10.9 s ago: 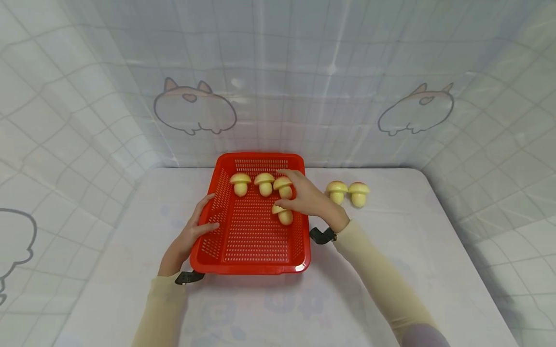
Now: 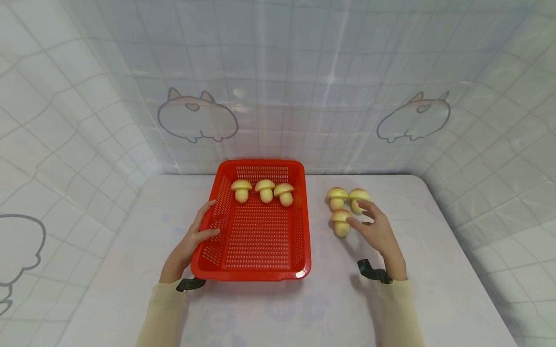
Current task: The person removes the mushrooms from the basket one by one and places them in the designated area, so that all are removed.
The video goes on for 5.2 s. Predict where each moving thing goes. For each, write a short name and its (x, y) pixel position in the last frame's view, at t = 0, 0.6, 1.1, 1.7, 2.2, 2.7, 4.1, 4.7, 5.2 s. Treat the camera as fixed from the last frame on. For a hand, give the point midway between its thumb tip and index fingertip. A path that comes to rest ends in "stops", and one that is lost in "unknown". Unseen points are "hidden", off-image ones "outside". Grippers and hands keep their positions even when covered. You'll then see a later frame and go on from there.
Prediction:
right hand: (347, 211) (331, 198) (311, 199) (291, 194) (278, 187) (267, 181) (261, 186) (264, 189) (263, 196)

